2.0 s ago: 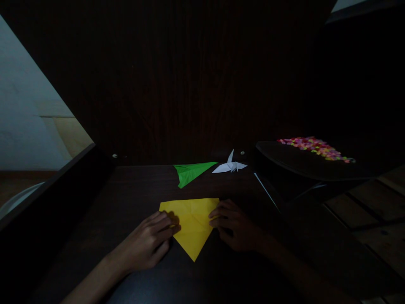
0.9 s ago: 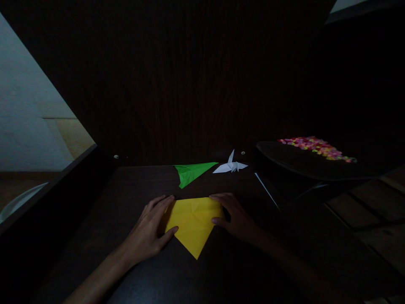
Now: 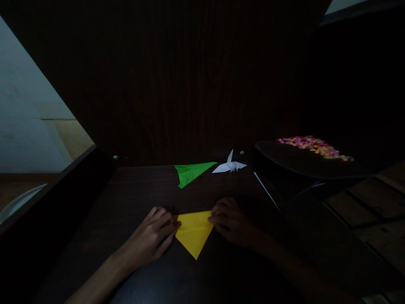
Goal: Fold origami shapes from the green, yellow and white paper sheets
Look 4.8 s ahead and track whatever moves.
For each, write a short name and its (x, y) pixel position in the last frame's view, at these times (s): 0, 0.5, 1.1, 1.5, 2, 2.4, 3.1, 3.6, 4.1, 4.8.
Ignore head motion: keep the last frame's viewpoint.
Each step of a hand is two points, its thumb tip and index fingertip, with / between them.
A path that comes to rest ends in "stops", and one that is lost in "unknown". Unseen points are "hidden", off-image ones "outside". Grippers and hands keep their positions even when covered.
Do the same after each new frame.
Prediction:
left hand: (173, 230)/(183, 227) (180, 235)/(187, 227) (178, 239)/(195, 220) (176, 237)/(193, 219) (177, 233)/(183, 223) (176, 234)/(179, 227) (175, 237)/(175, 227) (172, 221)/(178, 208) (172, 220)/(174, 219) (171, 218)/(172, 222)
right hand: (215, 221)/(208, 223) (209, 232)/(199, 225) (202, 241)/(188, 222) (205, 236)/(193, 223) (208, 228)/(199, 221) (212, 225)/(207, 224) (215, 230)/(214, 225) (214, 217)/(209, 218) (216, 214)/(212, 211) (215, 216)/(217, 218)

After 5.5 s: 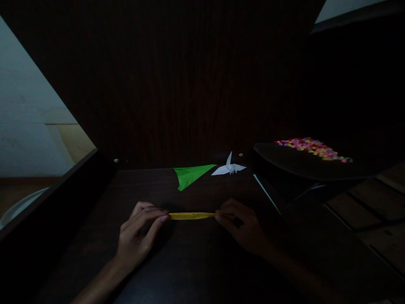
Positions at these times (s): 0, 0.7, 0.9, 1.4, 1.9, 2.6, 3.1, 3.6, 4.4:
left hand: (165, 218)/(168, 215) (171, 233)/(175, 237) (172, 234)/(172, 241) (173, 232)/(180, 231) (175, 223)/(178, 205) (174, 222)/(173, 198) (174, 223)/(176, 200) (173, 222)/(178, 204) (174, 220)/(173, 209)
right hand: (218, 216)/(217, 218) (216, 221)/(212, 223) (215, 223)/(211, 225) (216, 216)/(211, 214) (215, 217)/(213, 212) (215, 216)/(212, 212) (215, 216)/(210, 208) (215, 218)/(209, 211) (215, 217)/(212, 216)

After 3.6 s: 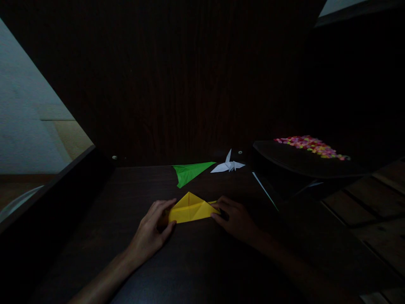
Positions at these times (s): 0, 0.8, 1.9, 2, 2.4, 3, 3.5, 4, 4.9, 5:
left hand: (172, 219)/(177, 201) (173, 217)/(172, 206) (167, 218)/(169, 216) (167, 218)/(169, 216) (165, 215)/(169, 218) (162, 217)/(173, 217) (153, 221)/(172, 217) (157, 223)/(172, 216) (166, 215)/(166, 203) (166, 214)/(166, 203)
right hand: (214, 214)/(208, 208) (214, 213)/(211, 213) (215, 214)/(210, 210) (215, 214)/(209, 211) (216, 210)/(208, 209) (222, 208)/(208, 212) (217, 215)/(209, 212) stops

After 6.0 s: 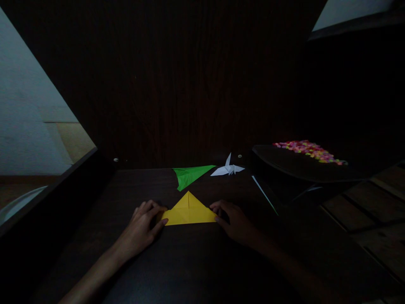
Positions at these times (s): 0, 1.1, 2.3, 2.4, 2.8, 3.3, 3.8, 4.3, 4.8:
left hand: (165, 218)/(168, 211) (165, 219)/(169, 210) (169, 220)/(168, 215) (168, 220)/(169, 213) (168, 222)/(175, 222) (161, 235)/(175, 225) (172, 243)/(177, 228) (186, 247)/(177, 229) (187, 246)/(179, 229)
right hand: (217, 218)/(210, 210) (219, 226)/(206, 222) (213, 226)/(209, 227) (213, 227)/(209, 227) (214, 225)/(211, 228) (216, 224)/(208, 221) (217, 229)/(206, 219) (211, 227)/(208, 223) (210, 226)/(206, 223)

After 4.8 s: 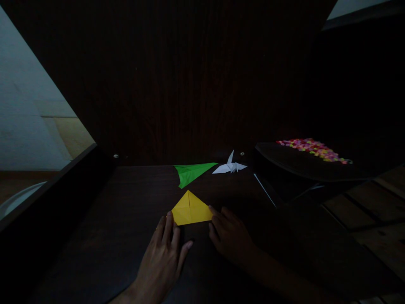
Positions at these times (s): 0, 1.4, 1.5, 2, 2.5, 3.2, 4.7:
left hand: (189, 244)/(180, 226) (163, 232)/(179, 221) (162, 234)/(180, 220) (162, 228)/(180, 212) (170, 227)/(181, 210) (166, 228)/(180, 209) (173, 216)/(174, 213)
right hand: (212, 224)/(208, 221) (214, 218)/(209, 217) (214, 217)/(209, 216) (218, 222)/(212, 214) (211, 220)/(209, 216) (216, 214)/(209, 211) (223, 218)/(214, 214)

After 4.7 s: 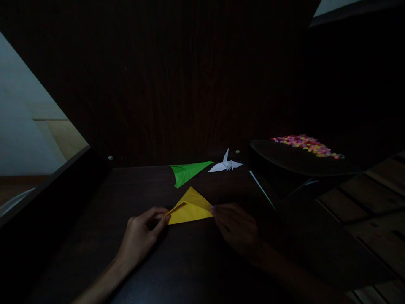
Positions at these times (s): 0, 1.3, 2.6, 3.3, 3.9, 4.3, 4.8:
yellow origami paper: (190, 208) (191, 214) (189, 212) (188, 214) (198, 225) (205, 218) (200, 219)
left hand: (168, 216)/(170, 213) (186, 233)/(185, 222) (187, 237)/(186, 214) (188, 242)/(183, 212) (192, 250)/(184, 215) (194, 237)/(190, 246) (184, 230)/(176, 242)
right hand: (218, 216)/(208, 212) (209, 254)/(193, 244) (201, 259)/(186, 251) (205, 221)/(207, 199) (198, 237)/(197, 216) (201, 225)/(201, 216) (216, 201)/(208, 210)

